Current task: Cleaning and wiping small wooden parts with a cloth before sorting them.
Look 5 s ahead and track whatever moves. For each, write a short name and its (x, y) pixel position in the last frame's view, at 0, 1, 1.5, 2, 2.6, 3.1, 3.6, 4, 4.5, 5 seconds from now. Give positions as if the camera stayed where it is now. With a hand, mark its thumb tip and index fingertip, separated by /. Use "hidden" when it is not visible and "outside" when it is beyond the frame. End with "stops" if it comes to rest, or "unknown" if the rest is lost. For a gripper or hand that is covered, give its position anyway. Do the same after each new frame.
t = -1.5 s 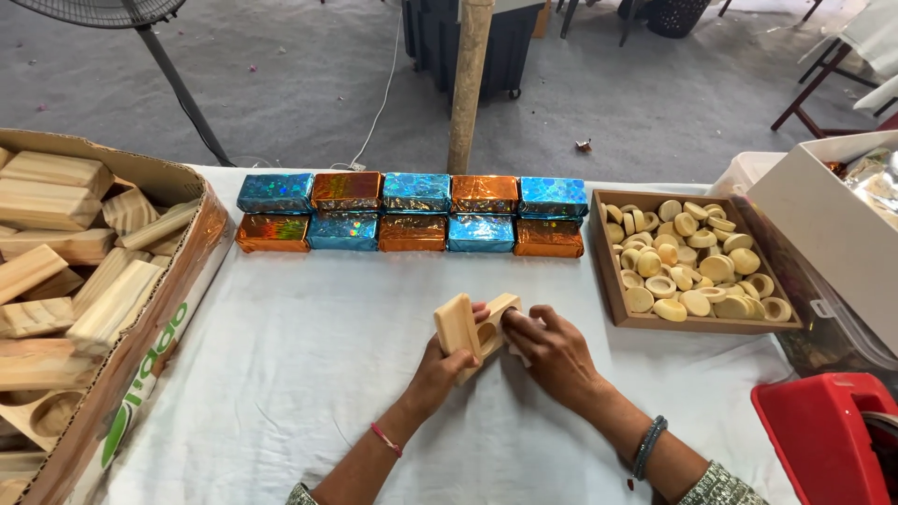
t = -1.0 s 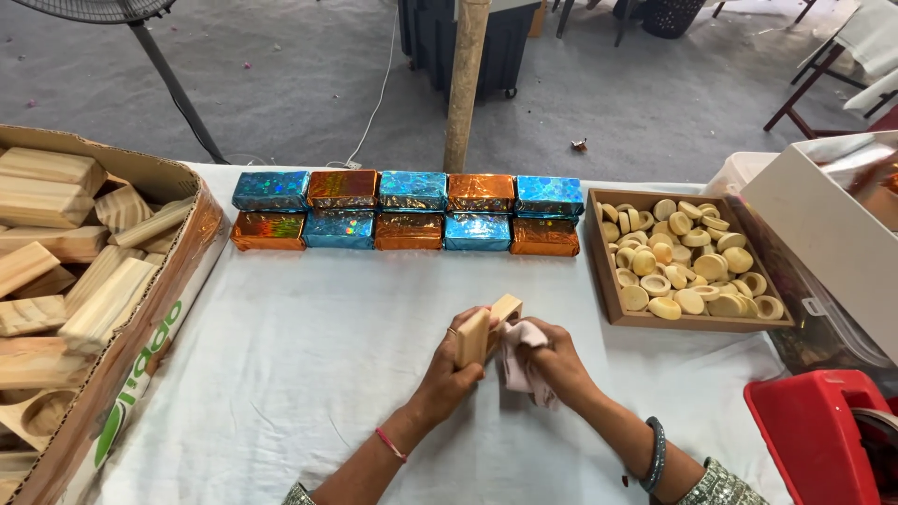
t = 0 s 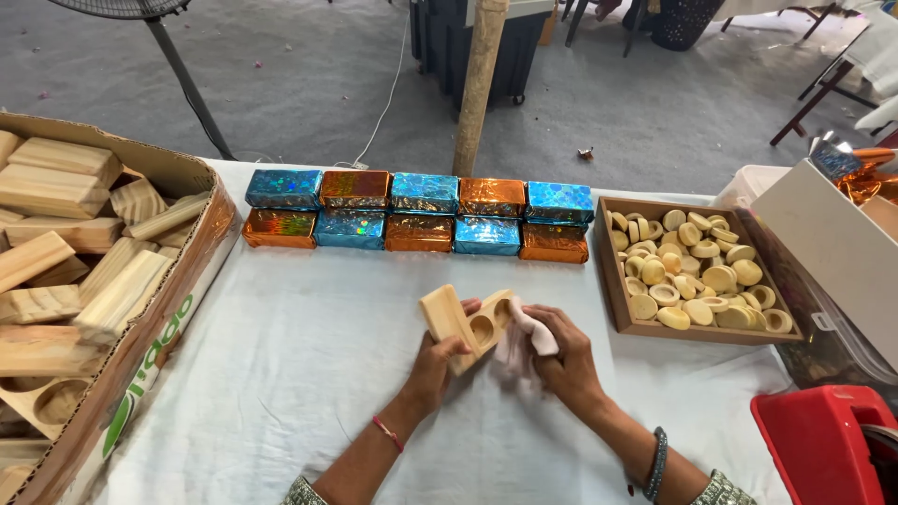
wooden two-well box with swivel lid: (467, 325) (468, 331) (478, 324) (481, 325) (484, 325) (483, 325) (474, 327) (484, 328) (455, 325) (449, 326)
pale pink cloth: (525, 339) (513, 331) (529, 357) (506, 369) (513, 377) (516, 367) (504, 342) (505, 370) (519, 348) (500, 378)
left hand: (463, 350)/(475, 305) (458, 349)/(482, 310) (473, 362)/(488, 308) (479, 366)/(486, 295) (481, 368)/(493, 306) (485, 366)/(489, 298) (467, 344)/(483, 299) (480, 358)/(494, 306) (438, 301)/(465, 286) (429, 301)/(458, 285)
right hand: (537, 340)/(524, 311) (514, 353)/(498, 331) (523, 340)/(510, 332) (504, 365)/(491, 327) (505, 367)/(491, 346) (511, 351)/(502, 332) (501, 364)/(485, 342) (501, 375)/(490, 346) (510, 346)/(502, 318) (493, 384)/(474, 362)

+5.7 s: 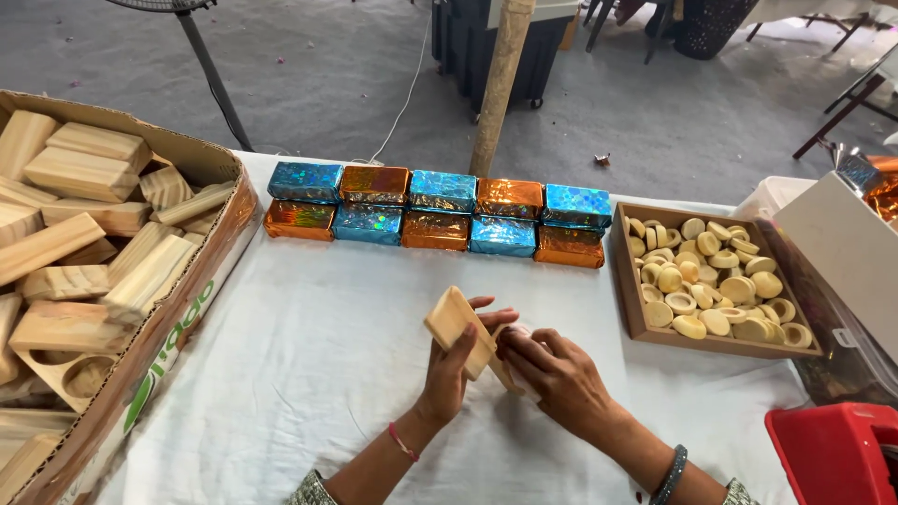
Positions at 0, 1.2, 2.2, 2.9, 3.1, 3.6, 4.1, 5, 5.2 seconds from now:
wooden two-well box with swivel lid: (474, 339) (473, 329) (422, 329) (453, 355) (428, 334) (471, 324) (488, 330) (470, 352) (466, 343)
pale pink cloth: (518, 358) (524, 390) (495, 411) (521, 366) (485, 377) (548, 340) (545, 340) (534, 351) (457, 370)
left hand: (467, 320)/(492, 299) (457, 308)/(467, 276) (375, 293)/(395, 274) (426, 299)/(457, 291) (394, 299)/(415, 285) (449, 319)/(441, 311) (494, 337)/(472, 320) (398, 290)/(457, 289) (403, 293)/(458, 277)
right hand: (525, 374)/(500, 344) (517, 383)/(511, 370) (471, 409)/(476, 377) (493, 368)/(502, 338) (460, 421)/(482, 345) (523, 338)/(546, 299) (536, 331)/(549, 323) (528, 358)/(528, 332) (476, 389)/(437, 360)

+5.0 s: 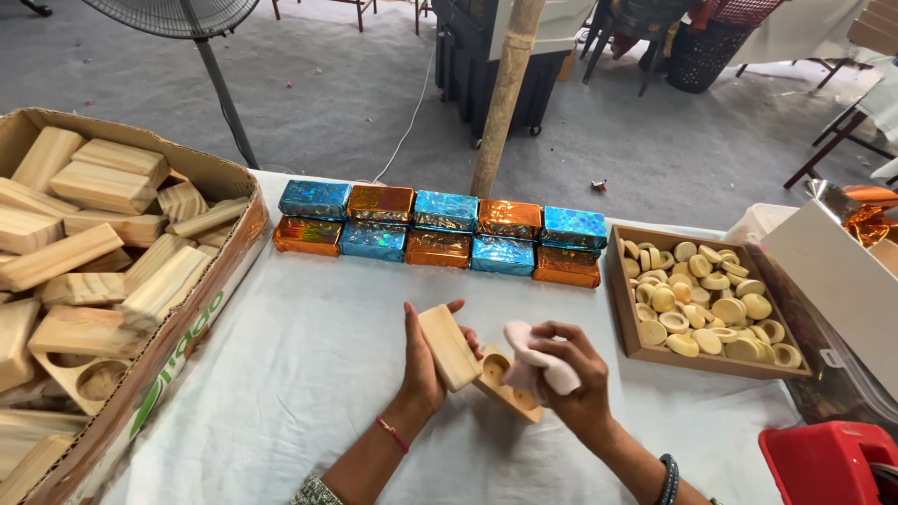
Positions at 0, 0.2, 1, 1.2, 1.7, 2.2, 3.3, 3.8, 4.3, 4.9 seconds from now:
wooden two-well box with swivel lid: (473, 366) (470, 357) (474, 396) (500, 401) (465, 359) (452, 389) (482, 383) (470, 360) (476, 358) (478, 357)
pale pink cloth: (536, 365) (461, 383) (482, 403) (521, 362) (509, 375) (489, 383) (548, 328) (496, 354) (521, 332) (530, 327)
left hand: (404, 305)/(460, 305) (409, 307)/(462, 293) (415, 314)/(460, 316) (456, 337)/(452, 331) (427, 315)/(439, 309) (436, 318)/(454, 324) (458, 332)/(492, 357) (460, 336)/(469, 345) stops
right hand: (530, 372)/(530, 345) (479, 403)/(442, 373) (501, 423)/(472, 389) (524, 359)/(515, 340) (517, 387)/(509, 350) (483, 386)/(465, 376) (527, 316)/(536, 341) (501, 366)/(486, 340) (529, 345)/(519, 311) (523, 330)/(523, 303)

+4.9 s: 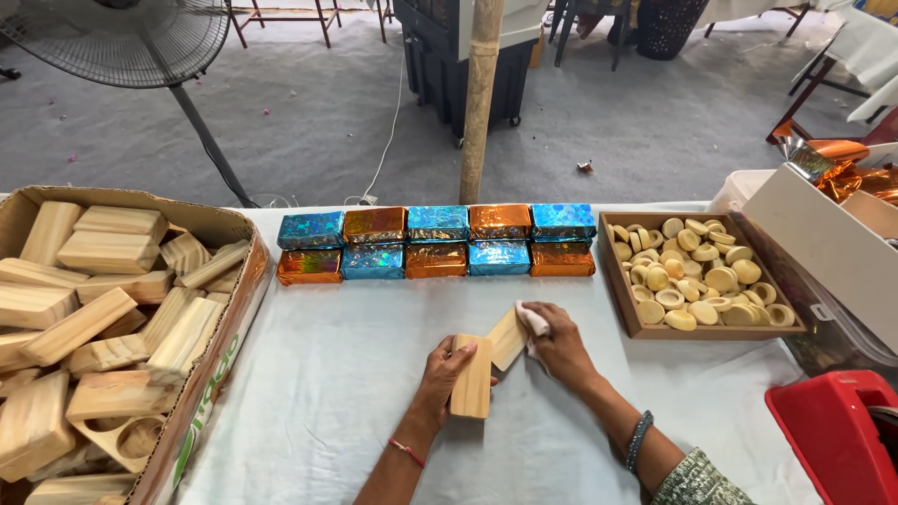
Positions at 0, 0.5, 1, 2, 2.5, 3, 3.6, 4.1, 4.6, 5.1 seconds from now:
wooden two-well box with swivel lid: (487, 361) (486, 349) (480, 346) (494, 358) (490, 354) (497, 374) (492, 373) (463, 354) (506, 341) (487, 362)
pale pink cloth: (533, 324) (533, 345) (502, 372) (569, 312) (481, 415) (506, 356) (499, 361) (497, 388) (553, 367) (550, 352)
left hand: (473, 342)/(475, 345) (457, 337)/(471, 335) (453, 339)/(466, 337) (462, 336)/(481, 344) (441, 335)/(469, 333) (470, 341)/(495, 356) (463, 337)/(487, 346) (423, 336)/(435, 339) (482, 346)/(460, 319) (495, 371)/(484, 348)
right hand: (527, 328)/(523, 302) (533, 332)/(541, 304) (509, 385)/(498, 341) (563, 311)/(563, 292) (487, 437)/(465, 414) (512, 363)/(491, 329) (516, 383)/(483, 351) (476, 417)/(485, 362) (558, 356)/(546, 323) (540, 353)/(544, 324)

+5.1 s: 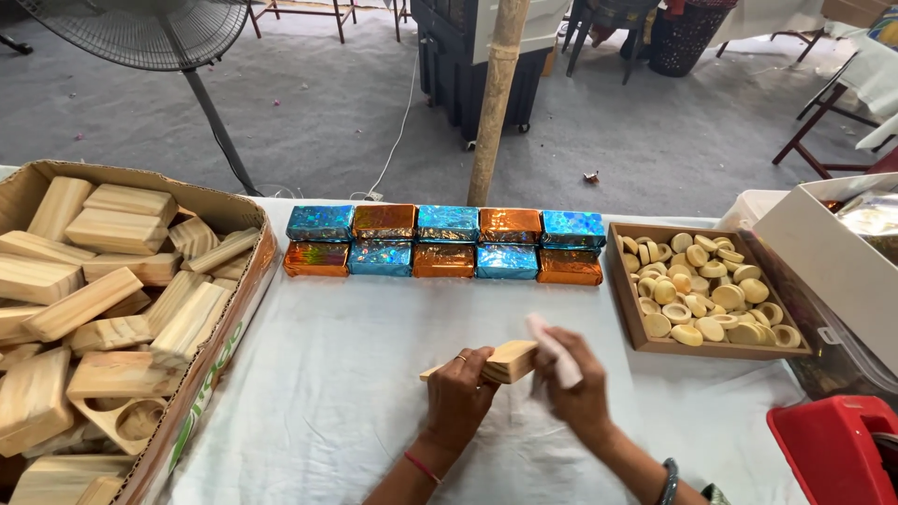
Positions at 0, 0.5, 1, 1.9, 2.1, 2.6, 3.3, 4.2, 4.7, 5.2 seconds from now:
wooden two-well box with swivel lid: (491, 363) (487, 355) (514, 357) (498, 363) (497, 354) (477, 350) (498, 383) (487, 367) (478, 386) (477, 394)
pale pink cloth: (556, 356) (537, 353) (551, 379) (519, 368) (537, 357) (527, 394) (561, 363) (510, 404) (566, 380) (598, 402)
left hand: (499, 373)/(489, 348) (483, 359)/(476, 339) (510, 370)/(495, 335) (513, 371)/(495, 348) (507, 365)/(489, 343) (460, 335)/(459, 329) (474, 346)/(492, 356) (470, 347)/(493, 359) (468, 338)/(476, 362) (474, 353)/(449, 361)
right hand: (545, 357)/(551, 328) (534, 360)/(523, 328) (544, 342)/(523, 341) (530, 368)/(506, 350) (533, 353)/(521, 327) (520, 365)/(512, 339) (555, 335)/(546, 323) (502, 405)/(492, 366) (570, 378)/(563, 366) (519, 389)/(512, 345)

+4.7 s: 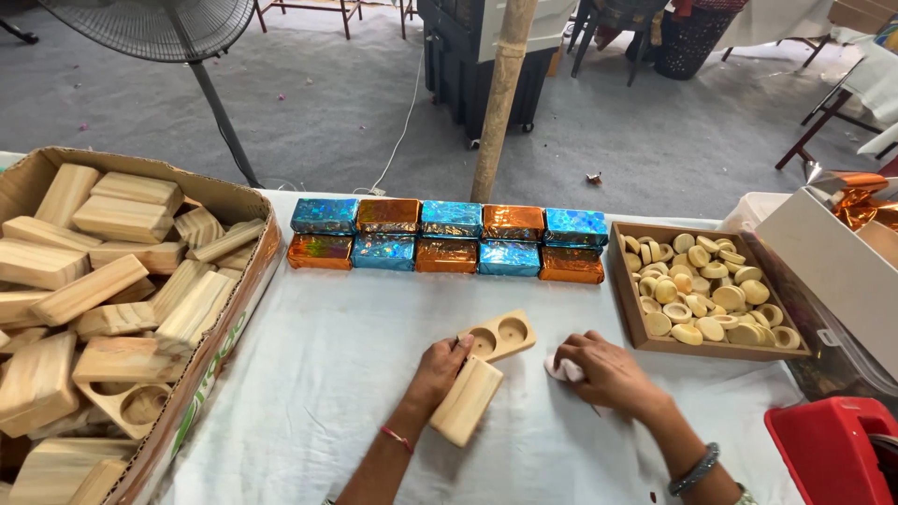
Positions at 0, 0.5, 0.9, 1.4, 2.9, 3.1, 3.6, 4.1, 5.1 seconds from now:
wooden two-well box with swivel lid: (480, 372) (480, 379) (472, 366) (477, 372) (444, 362) stops
pale pink cloth: (567, 368) (599, 387) (599, 387) (599, 387) (599, 387) (599, 387) (599, 387) (568, 389) (539, 396)
small round wooden cap: hidden hidden hidden hidden hidden hidden (541, 357) (499, 361) hidden
left hand: (468, 330)/(476, 354) (474, 345)/(449, 353) (455, 413)/(446, 370) (437, 432)/(446, 356) (470, 397)/(462, 347) (448, 384)/(448, 339) (518, 353)/(536, 362) (481, 344)/(507, 349) (528, 379)/(541, 380)
right hand: (569, 372)/(562, 360) (517, 381)/(512, 337) (518, 382)/(515, 339) (514, 389)/(504, 341) (688, 312)/(684, 288) (690, 309)/(693, 284) (542, 377)/(546, 336) (552, 382)/(552, 355) (529, 387)/(527, 361)

